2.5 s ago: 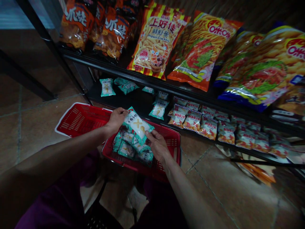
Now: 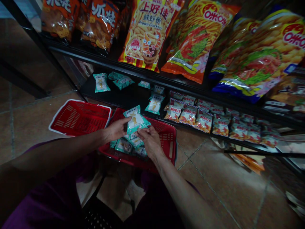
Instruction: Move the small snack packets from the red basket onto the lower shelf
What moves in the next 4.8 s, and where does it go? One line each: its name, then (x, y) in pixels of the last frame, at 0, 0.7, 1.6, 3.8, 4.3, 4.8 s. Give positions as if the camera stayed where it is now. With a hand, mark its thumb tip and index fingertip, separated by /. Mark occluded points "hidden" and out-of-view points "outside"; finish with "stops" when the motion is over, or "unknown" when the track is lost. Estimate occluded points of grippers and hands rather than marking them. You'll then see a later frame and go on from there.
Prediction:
small teal and white snack packet: (136, 120) (136, 119) (132, 115) hidden (144, 85) (144, 85)
left hand: (132, 118)/(136, 119) (133, 118)/(136, 119) (131, 119)/(132, 114) unknown
right hand: (138, 128)/(145, 129) (140, 128)/(144, 125) (138, 125)/(142, 121) unknown

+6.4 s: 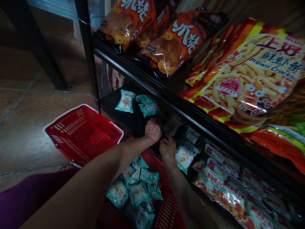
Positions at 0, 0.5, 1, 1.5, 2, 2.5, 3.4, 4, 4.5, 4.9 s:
small teal and white snack packet: (150, 109) (147, 108) (145, 114) (146, 131) (149, 138) (171, 183) (163, 187) (168, 187) (161, 180) (162, 186)
left hand: (160, 126)/(163, 122) (145, 118)/(147, 118) (143, 128)/(143, 131) (133, 144)/(133, 148) (133, 135)/(135, 133) (153, 161)/(151, 160) (168, 166)/(165, 165) (179, 180)/(170, 174) (167, 162)/(158, 163) (160, 160)/(156, 163)
right hand: (162, 140)/(164, 132) (159, 142)/(160, 136) (158, 142)/(159, 137) (160, 133)/(165, 133) (154, 147)/(159, 153) (171, 209)/(181, 215) (174, 228)/(175, 215) (181, 221)/(179, 210) (179, 228)/(175, 215) outside/(162, 223)

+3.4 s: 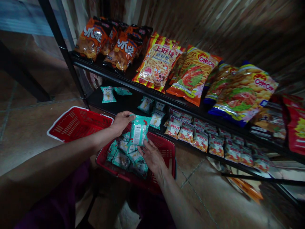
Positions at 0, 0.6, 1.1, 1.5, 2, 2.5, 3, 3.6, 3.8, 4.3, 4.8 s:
small teal and white snack packet: (139, 130) (142, 130) (139, 128) (140, 131) (144, 130) (141, 129) (141, 128) (142, 130) (140, 134) (139, 135) (143, 136)
left hand: (137, 117)/(135, 117) (142, 120)/(140, 122) (137, 117)/(134, 120) (135, 118)/(134, 121) (146, 129)/(146, 126) (141, 128)/(141, 126) (143, 130)/(142, 125) (137, 119)/(137, 116) (139, 122)/(139, 119) (132, 119)/(131, 122) (136, 121)/(134, 123)
right hand: (144, 140)/(147, 139) (148, 138)/(149, 137) (146, 139)/(147, 139) (139, 142)/(141, 144) (141, 141)/(143, 143) (145, 139)/(146, 139) (150, 138)/(149, 138) (148, 141)/(149, 136) (148, 142)/(148, 137) (150, 141)/(152, 140) (157, 139)/(158, 139)

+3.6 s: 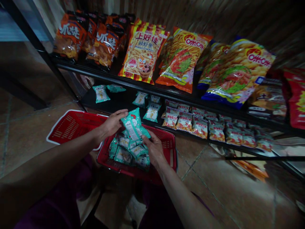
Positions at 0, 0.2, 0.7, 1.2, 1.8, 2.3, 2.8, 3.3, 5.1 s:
small teal and white snack packet: (135, 125) (133, 129) (133, 131) (137, 131) (137, 132) (135, 129) (136, 132) stops
left hand: (129, 114)/(128, 111) (131, 118)/(131, 115) (125, 116)/(123, 118) (129, 117)/(127, 119) (128, 120)/(127, 120) (126, 119)/(125, 120) (127, 119)/(125, 120) (125, 119)/(124, 121) (122, 123)/(123, 120)
right hand: (142, 135)/(143, 130) (142, 137)/(143, 131) (144, 135)/(147, 133) (150, 133)/(153, 132) (148, 135)/(149, 135) (144, 138)/(144, 137) (148, 134)/(149, 135) (150, 134)/(150, 136) (137, 144)/(141, 129)

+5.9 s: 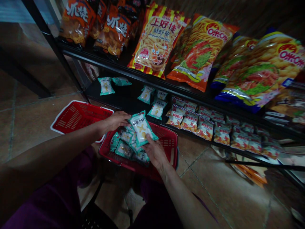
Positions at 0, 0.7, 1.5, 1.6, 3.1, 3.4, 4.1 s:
left hand: (133, 117)/(130, 116) (135, 117)/(134, 117) (134, 114)/(132, 115) (134, 113)/(134, 114) (135, 115)/(138, 119) (134, 118)/(135, 119) (133, 120)/(138, 124)
right hand: (145, 134)/(146, 133) (143, 137)/(142, 136) (141, 136)/(141, 135) (143, 136)/(142, 135) (136, 138)/(138, 141) (140, 136)/(144, 139) (141, 136)/(143, 137)

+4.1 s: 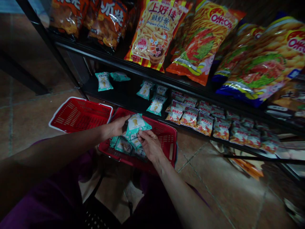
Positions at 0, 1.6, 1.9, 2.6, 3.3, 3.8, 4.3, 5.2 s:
small teal and white snack packet: (136, 125) (142, 103) (144, 98) stops
left hand: (132, 115)/(137, 119) (136, 110)/(137, 102) (139, 103)/(140, 97) (139, 101)/(141, 94) (139, 103)/(143, 97) (138, 104)/(142, 97) (137, 104)/(141, 99) (135, 103)/(139, 99)
right hand: (139, 131)/(142, 133) (143, 111)/(147, 108) (145, 104)/(148, 101) (146, 101)/(149, 99) (143, 103)/(149, 99) (143, 104)/(149, 99) (143, 106)/(146, 101) (141, 106)/(144, 102)

